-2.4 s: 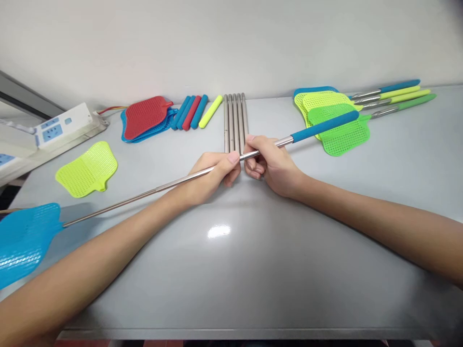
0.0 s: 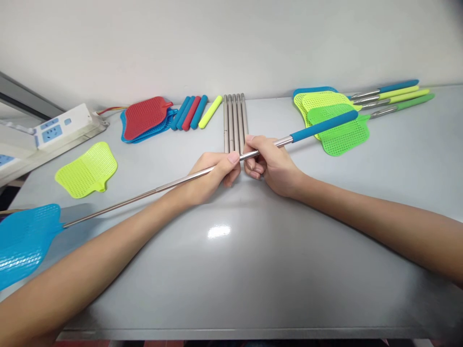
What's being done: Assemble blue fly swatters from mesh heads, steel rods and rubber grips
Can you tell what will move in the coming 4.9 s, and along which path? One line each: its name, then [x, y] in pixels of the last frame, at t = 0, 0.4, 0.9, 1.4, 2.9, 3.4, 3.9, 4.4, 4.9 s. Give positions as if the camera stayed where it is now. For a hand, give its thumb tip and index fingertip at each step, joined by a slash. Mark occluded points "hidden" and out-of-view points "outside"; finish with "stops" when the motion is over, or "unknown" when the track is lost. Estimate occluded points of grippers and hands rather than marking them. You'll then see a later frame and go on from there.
blue fly swatter with extended steel rod: [181, 180] [180, 181] [182, 180] [183, 180] [185, 179] [182, 177] [174, 167] stops
left hand: [239, 152]/[231, 186] [238, 152]/[231, 186] [238, 151]/[231, 185] [237, 152]/[232, 185] [238, 151]/[231, 186] [235, 149]/[231, 185] [228, 148]/[222, 177] [226, 146]/[213, 170] [224, 145]/[211, 167]
right hand: [244, 133]/[256, 167] [244, 133]/[256, 166] [244, 132]/[257, 166] [247, 127]/[257, 165] [246, 128]/[258, 166] [244, 132]/[258, 166] [241, 137]/[261, 163] [248, 132]/[267, 154] [252, 127]/[269, 151]

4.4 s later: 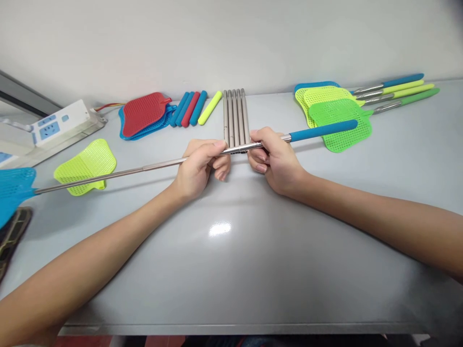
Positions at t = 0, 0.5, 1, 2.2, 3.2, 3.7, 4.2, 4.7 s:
blue fly swatter with extended steel rod: [172, 163] [172, 162] [176, 162] [190, 167] stops
left hand: [225, 142]/[213, 167] [224, 141]/[211, 164] [224, 141]/[212, 166] [231, 141]/[229, 177] stops

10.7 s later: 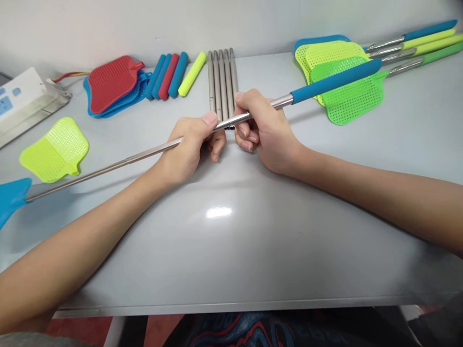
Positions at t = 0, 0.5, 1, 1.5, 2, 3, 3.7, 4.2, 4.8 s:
right hand: [236, 95]/[257, 129] [233, 93]/[256, 129] [233, 92]/[256, 127] [233, 92]/[255, 128] [231, 86]/[254, 127] [235, 93]/[256, 129] [236, 94]/[258, 129] [235, 95]/[258, 130] [232, 91]/[255, 128]

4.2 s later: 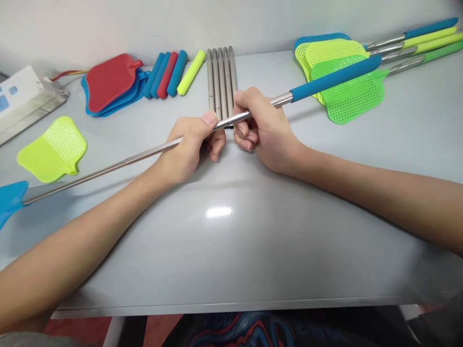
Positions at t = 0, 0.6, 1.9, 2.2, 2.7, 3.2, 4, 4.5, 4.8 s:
blue fly swatter with extended steel rod: [172, 144] [172, 144] [175, 143] [176, 143] [177, 143] [161, 139] [160, 122] [166, 136] [165, 150]
left hand: [212, 110]/[216, 157] [213, 113]/[216, 158] [211, 112]/[217, 157] [209, 113]/[217, 156] [212, 111]/[217, 156] [211, 109]/[215, 153] [166, 73]/[189, 143] [207, 109]/[204, 158] [215, 121]/[207, 162]
right hand: [234, 93]/[258, 129] [231, 90]/[254, 128] [231, 77]/[252, 125] [230, 71]/[254, 124] [230, 76]/[253, 125] [235, 92]/[256, 125] [252, 84]/[274, 118] [248, 89]/[275, 130] [238, 100]/[268, 138]

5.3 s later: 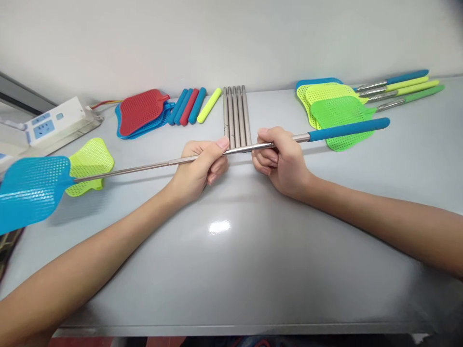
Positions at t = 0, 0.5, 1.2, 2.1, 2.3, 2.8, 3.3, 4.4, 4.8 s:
blue fly swatter with extended steel rod: [194, 159] [182, 164] [167, 165] [158, 169] [150, 172] [147, 162] [148, 155] [144, 172] [147, 154]
left hand: [228, 140]/[211, 173] [223, 143]/[219, 180] [216, 147]/[208, 184] [222, 146]/[213, 187] [228, 152]/[216, 196] [214, 144]/[192, 175] [205, 138]/[183, 167] [232, 144]/[206, 178] [230, 136]/[197, 164]
right hand: [257, 126]/[281, 155] [280, 114]/[290, 151] [268, 129]/[281, 161] [257, 134]/[268, 174] [232, 152]/[251, 188] [243, 142]/[267, 162] [251, 134]/[275, 155] [237, 145]/[264, 167] [247, 135]/[278, 151]

